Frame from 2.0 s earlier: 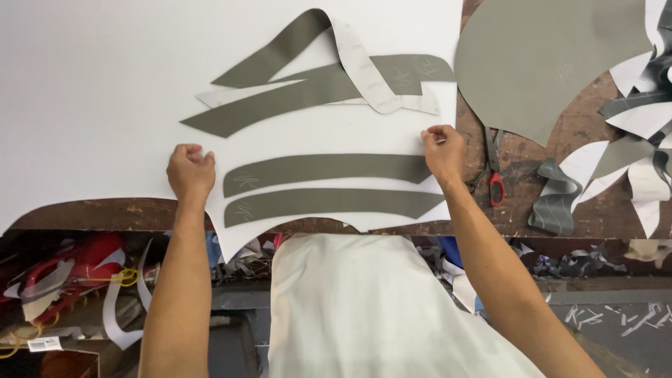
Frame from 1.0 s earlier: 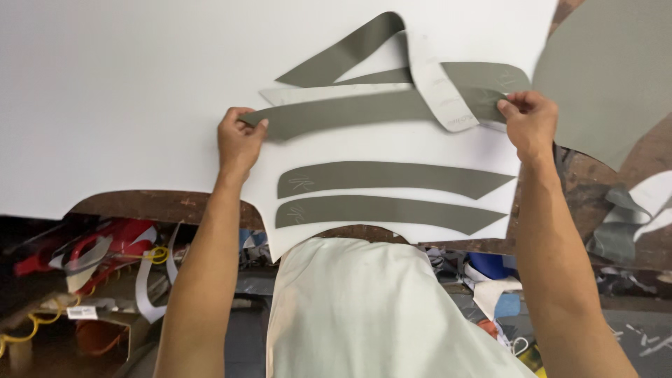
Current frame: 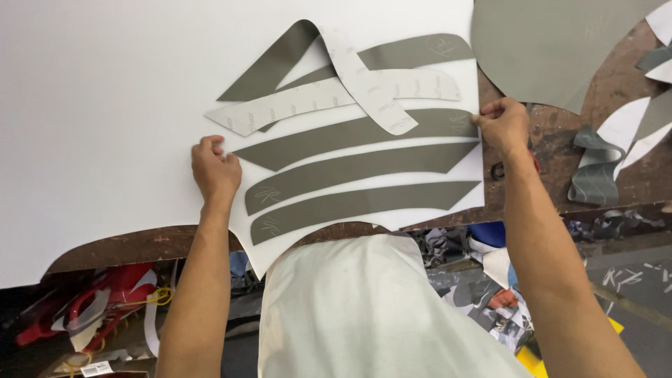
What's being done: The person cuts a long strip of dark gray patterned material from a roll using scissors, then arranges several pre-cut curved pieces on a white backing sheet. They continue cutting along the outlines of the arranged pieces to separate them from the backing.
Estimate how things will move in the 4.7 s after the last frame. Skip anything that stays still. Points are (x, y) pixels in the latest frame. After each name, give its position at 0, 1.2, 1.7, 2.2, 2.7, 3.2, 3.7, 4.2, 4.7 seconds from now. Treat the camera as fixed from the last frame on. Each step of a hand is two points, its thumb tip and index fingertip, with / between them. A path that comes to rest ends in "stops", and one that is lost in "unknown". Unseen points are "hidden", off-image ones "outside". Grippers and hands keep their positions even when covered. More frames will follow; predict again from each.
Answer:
curved olive-gray strip: (308, 30) (306, 32) (115, 52) stops
curved olive-gray strip: (326, 94) (325, 96) (334, 92) (334, 95) outside stops
curved olive-gray strip: (373, 58) (373, 58) (373, 58) (373, 58) (373, 58) (342, 68) (340, 78) (351, 91) (347, 95)
left hand: (233, 156)/(223, 142) (268, 80)/(256, 75) (174, 78)/(118, 74) (236, 107)/(228, 106) (209, 34)/(184, 26) (256, 116)/(244, 109) (230, 107)/(229, 99) (242, 116)/(239, 110) (249, 117)/(244, 110)
right hand: (474, 115)/(483, 111) (428, 89)/(436, 60) (429, 92)/(435, 70) (439, 91)/(441, 83) (466, 3)/outside (449, 42)/(456, 37) (443, 84)/(454, 76) (453, 83)/(460, 80) (455, 83)/(461, 80)

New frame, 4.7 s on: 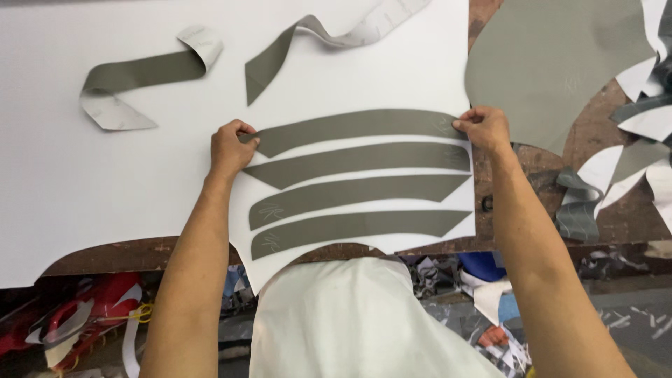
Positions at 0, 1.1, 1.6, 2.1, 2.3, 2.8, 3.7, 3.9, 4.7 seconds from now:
curved olive-gray strip: (326, 35) (326, 35) (313, 18) (306, 54) (314, 88) (297, 82) (341, 75) (344, 75) (350, 75)
curved olive-gray strip: (355, 124) (346, 113) stops
left hand: (260, 137)/(255, 131) (260, 106)/(246, 85) (283, 97)/(278, 97) (353, 147)/(347, 124) (381, 150)/(379, 141) (273, 57)/(292, 42) (244, 115)/(240, 109) (247, 120)/(241, 115) (244, 120)/(241, 114)
right hand: (450, 121)/(456, 118) (441, 78)/(453, 60) (320, 46)/(329, 30) (329, 130)/(331, 97) (360, 126)/(363, 101) (392, 136)/(388, 126) (453, 78)/(453, 72) (452, 76)/(453, 70) (425, 103)/(426, 81)

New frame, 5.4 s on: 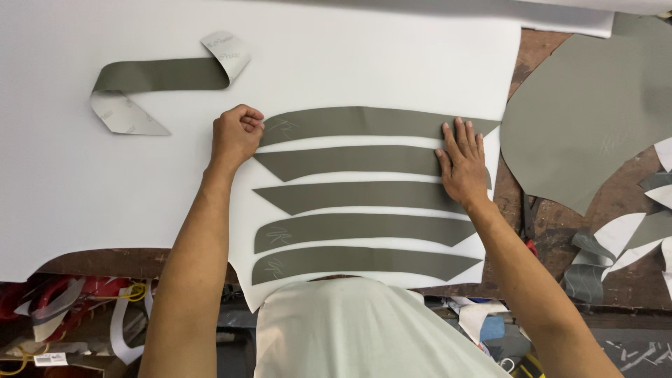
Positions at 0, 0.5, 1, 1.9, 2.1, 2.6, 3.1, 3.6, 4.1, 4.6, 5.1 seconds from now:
curved olive-gray strip: (161, 75) (161, 75) (161, 75) (325, 110) (331, 110) (382, 77) (388, 83) (379, 81) stops
curved olive-gray strip: outside outside outside outside outside outside outside outside outside outside (547, 245)
left hand: (260, 126)/(261, 121) (260, 127)/(262, 122) (261, 125)/(261, 119) (391, 132)/(396, 109) (262, 111)/(249, 89) (262, 84)/(261, 81) (274, 89)/(271, 86) (265, 90)/(258, 73) (248, 176)/(242, 169) (386, 200)/(390, 188) (541, 206)/(535, 187)
right hand: (438, 150)/(445, 124) (424, 154)/(436, 124) (373, 136)/(383, 103) (443, 101)/(455, 93) (447, 119)/(452, 108) (495, 90)/(496, 84) (490, 97)/(495, 93) (492, 104)/(510, 87) (620, 255)/(635, 252) (659, 235)/(669, 236) (548, 273)/(535, 256)

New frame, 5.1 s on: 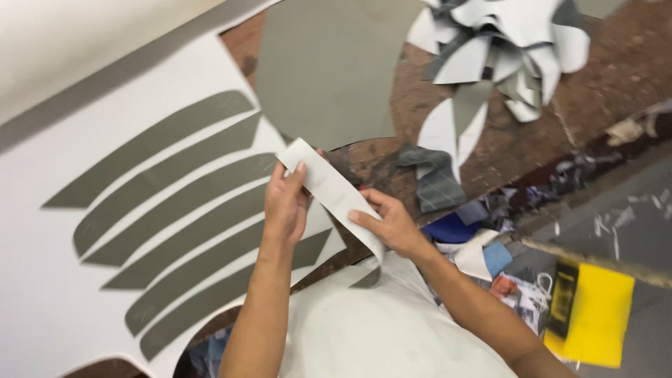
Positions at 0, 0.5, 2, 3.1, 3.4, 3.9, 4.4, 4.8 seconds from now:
curved olive-gray strip: (331, 192) (255, 232) (139, 115) (153, 116) (130, 115) (132, 110) stops
left hand: (298, 165)/(301, 149) (183, 228)/(156, 226) (34, 152)/(58, 161) (61, 185)/(58, 182) (59, 189)/(52, 183) (134, 344)/(118, 342) (166, 357)/(153, 356) (229, 367)/(212, 374)
right hand: (350, 214)/(346, 203) (332, 208)/(321, 196) (223, 62)/(232, 58) (234, 32)/(232, 20) (215, 93)/(204, 53) (358, 96)/(358, 74) (389, 127)/(392, 104) (418, 117)/(419, 99)

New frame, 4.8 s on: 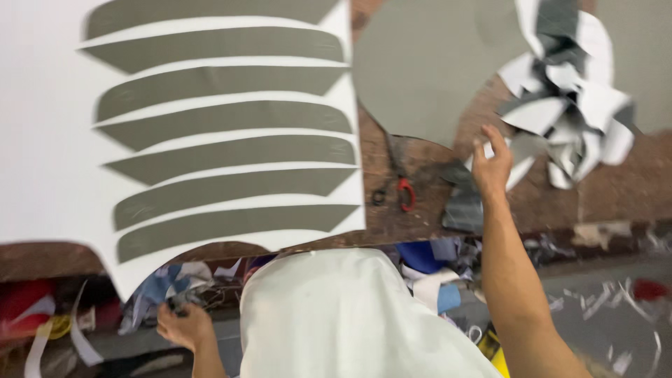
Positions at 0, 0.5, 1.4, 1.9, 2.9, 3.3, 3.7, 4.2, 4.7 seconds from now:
narrow dark diamond-patterned panel: (462, 200) (457, 195) (394, 200) (73, 202) (25, 205) (30, 202) (32, 210) stops
left hand: (185, 302)/(163, 302) (230, 290)/(222, 287) (348, 260)/(344, 248) outside outside outside outside (116, 224)/(80, 205) (133, 208)/(118, 196)
right hand: (475, 142)/(483, 127) (465, 198)/(478, 175) (433, 140)/(489, 90) (163, 172)/(168, 153) (138, 189)/(144, 183) (133, 190)/(142, 184) (136, 186)/(132, 171) (352, 178)/(354, 169) (508, 173)/(520, 173)

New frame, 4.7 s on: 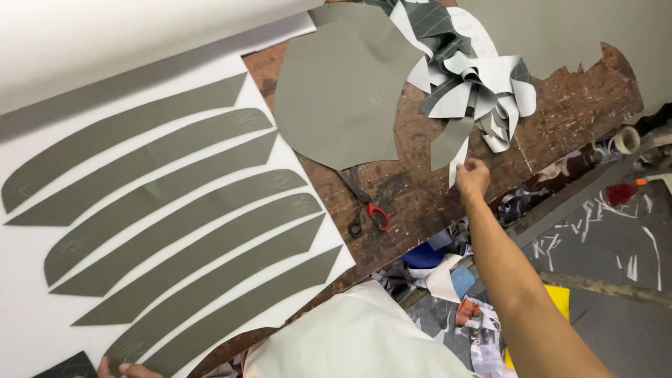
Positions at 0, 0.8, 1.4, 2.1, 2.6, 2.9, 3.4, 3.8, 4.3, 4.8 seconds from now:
wide dark diamond-patterned panel: hidden hidden (473, 82) (429, 90) (416, 115) (411, 129) (160, 351) outside outside outside
dark panel with white backing: (494, 76) (494, 76) (494, 76) (404, 105) (380, 148) (375, 159) stops
folded dark diamond-patterned piece: (449, 100) (457, 73) (405, 76) (405, 76) (405, 76) (405, 76) (405, 76) hidden hidden hidden
left hand: (122, 350)/(101, 345) (151, 346)/(121, 347) unknown
right hand: (455, 158)/(464, 154) (457, 79)/(460, 73) (459, 94)/(469, 80) (408, 154)/(403, 141) (367, 173)/(398, 152) (420, 154)/(424, 151) outside/(196, 372) (91, 316)/(101, 308) outside (24, 311)/(41, 283)

